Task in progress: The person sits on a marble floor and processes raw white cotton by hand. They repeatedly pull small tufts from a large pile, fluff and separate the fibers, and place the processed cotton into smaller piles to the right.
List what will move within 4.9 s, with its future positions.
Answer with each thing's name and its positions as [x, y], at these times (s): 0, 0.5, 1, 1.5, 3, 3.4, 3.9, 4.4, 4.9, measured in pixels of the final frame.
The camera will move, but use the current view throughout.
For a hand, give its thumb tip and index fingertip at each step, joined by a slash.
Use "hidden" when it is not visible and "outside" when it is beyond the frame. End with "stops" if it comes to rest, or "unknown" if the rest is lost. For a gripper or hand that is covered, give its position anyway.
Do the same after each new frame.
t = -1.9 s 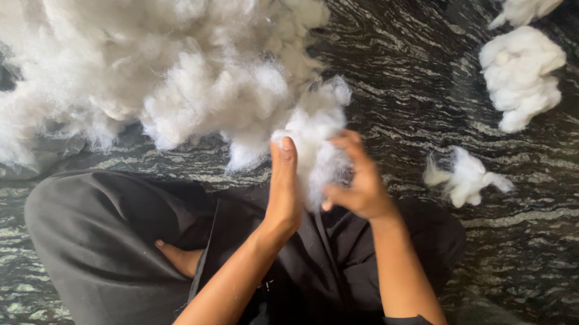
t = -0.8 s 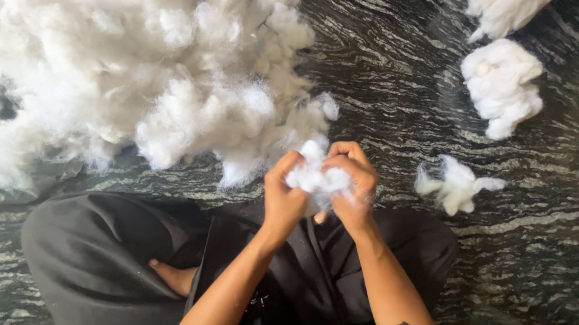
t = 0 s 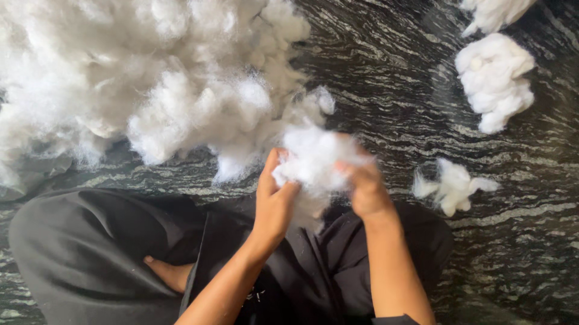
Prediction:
fluffy white cotton handful: [317, 161] [300, 187] [350, 144] [342, 145] [293, 74] [316, 60] hidden hidden hidden
small white cotton tuft: [453, 186] [453, 186] [453, 186] [453, 186] [453, 186] [453, 186] [453, 186] [453, 186] [540, 295]
left hand: [294, 184]/[298, 155] [271, 164]/[281, 157] [335, 182]/[322, 158] [326, 170]/[323, 158] [303, 98]/[280, 85] [315, 71]/[311, 40] [298, 91]/[299, 72] [380, 174]/[395, 156] [432, 268]/[448, 266]
right hand: [342, 168]/[331, 144] [379, 131]/[384, 112] [360, 141]/[358, 123] [339, 163]/[342, 141] [373, 115]/[389, 92] [325, 130]/[326, 98] [344, 140]/[348, 129] [386, 156]/[389, 143] [455, 282]/[482, 301]

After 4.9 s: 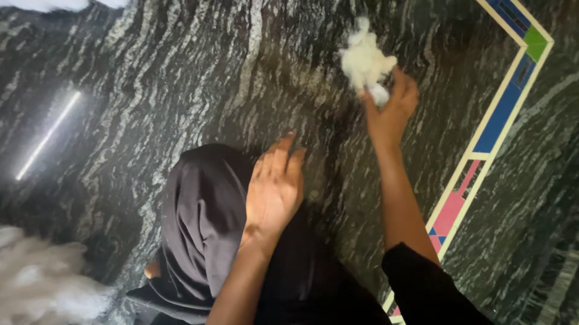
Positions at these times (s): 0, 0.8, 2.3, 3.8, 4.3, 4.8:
small white cotton tuft: [365, 63] [284, 121] outside [71, 139] hidden hidden
left hand: [294, 166]/[298, 147] [243, 174]/[226, 153] [95, 307]/[126, 277] [117, 132]/[81, 132] [159, 157]/[139, 144] [147, 151]/[123, 142]
right hand: [359, 92]/[392, 69] [315, 114]/[302, 106] [65, 248]/[99, 266] [80, 18]/outside unknown

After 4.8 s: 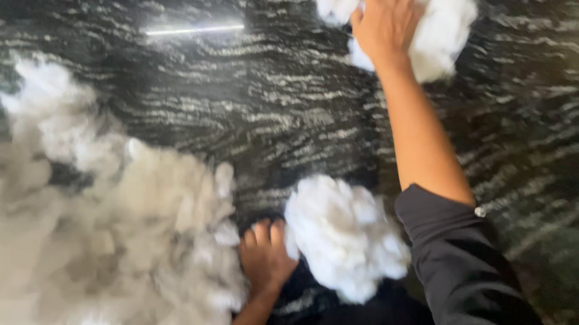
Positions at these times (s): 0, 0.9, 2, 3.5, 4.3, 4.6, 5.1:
left hand: [290, 238]/[280, 221] outside outside outside outside outside outside

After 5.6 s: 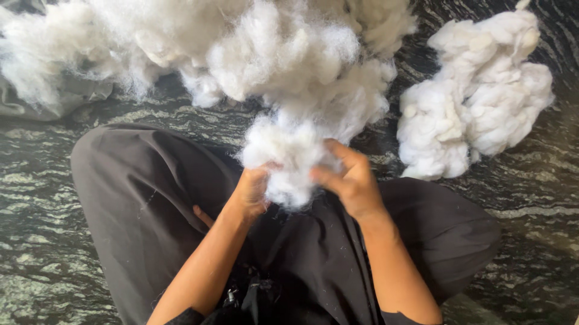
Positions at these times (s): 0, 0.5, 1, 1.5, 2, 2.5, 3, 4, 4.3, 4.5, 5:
small white cotton tuft: [288, 161] [298, 161] [300, 154] [295, 168] [290, 165] [296, 169] [294, 164] [303, 159] [380, 118] [366, 141] [355, 152]
left hand: [279, 168]/[287, 145] [303, 161]/[306, 149] [295, 163]/[292, 136] [294, 170]/[300, 150] [292, 171]/[293, 151] [300, 171]/[303, 150] [289, 164]/[293, 146] [302, 180]/[295, 136] [294, 179]/[297, 178] [280, 166]/[282, 153] [329, 168]/[333, 156]
right hand: [319, 167]/[318, 145] [307, 145]/[317, 138] [341, 150]/[336, 135] [385, 118]/[386, 111] [368, 127]/[356, 126] [320, 163]/[318, 158] [335, 154]/[331, 146] [303, 163]/[303, 142] [367, 122]/[373, 115] [378, 123]/[383, 118] [350, 145]/[359, 145]

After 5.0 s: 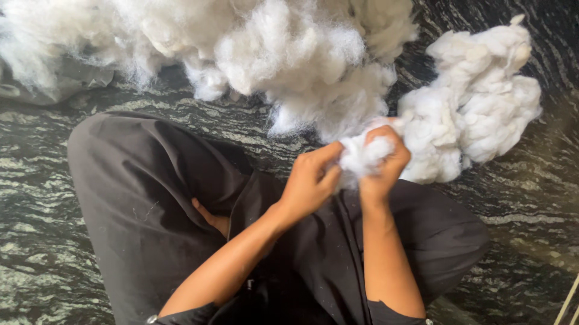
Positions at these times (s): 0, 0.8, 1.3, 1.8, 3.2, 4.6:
small white cotton tuft: [364, 155] [341, 145] [337, 147] [356, 161] [317, 159] [314, 161]
left hand: [337, 170]/[342, 158] [333, 167]/[319, 148] [323, 162]/[311, 134] [326, 182]/[332, 170] [304, 171]/[299, 144] [296, 154]/[303, 145]
right hand: [359, 147]/[368, 148] [346, 153]/[349, 132] [355, 152]/[350, 138] [385, 139]/[385, 118] [348, 166]/[340, 152] [376, 156]/[360, 146]

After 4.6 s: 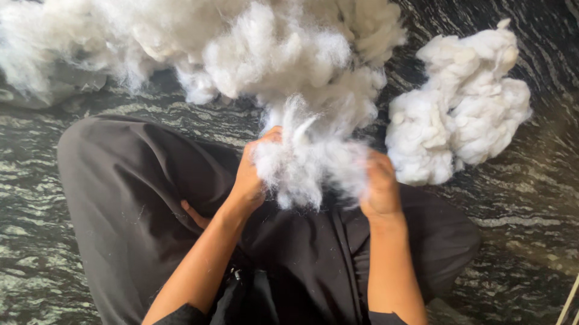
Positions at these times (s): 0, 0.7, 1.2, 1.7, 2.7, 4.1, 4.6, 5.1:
small white cotton tuft: [306, 165] [329, 165] [320, 172] [319, 171] [313, 180] [311, 162] [332, 154] [349, 163]
left hand: [287, 158]/[294, 149] [318, 172]/[308, 155] [312, 178]/[309, 158] [307, 176]/[310, 155] [303, 180]/[306, 164] [310, 170]/[307, 144] [300, 166]/[295, 135] [318, 178]/[323, 167]
right hand: [367, 159]/[351, 150] [377, 137]/[378, 134] [328, 161]/[328, 153] [329, 159]/[325, 153] [327, 145]/[328, 146] [327, 154]/[328, 140] [383, 140]/[383, 122] [398, 134]/[402, 115]

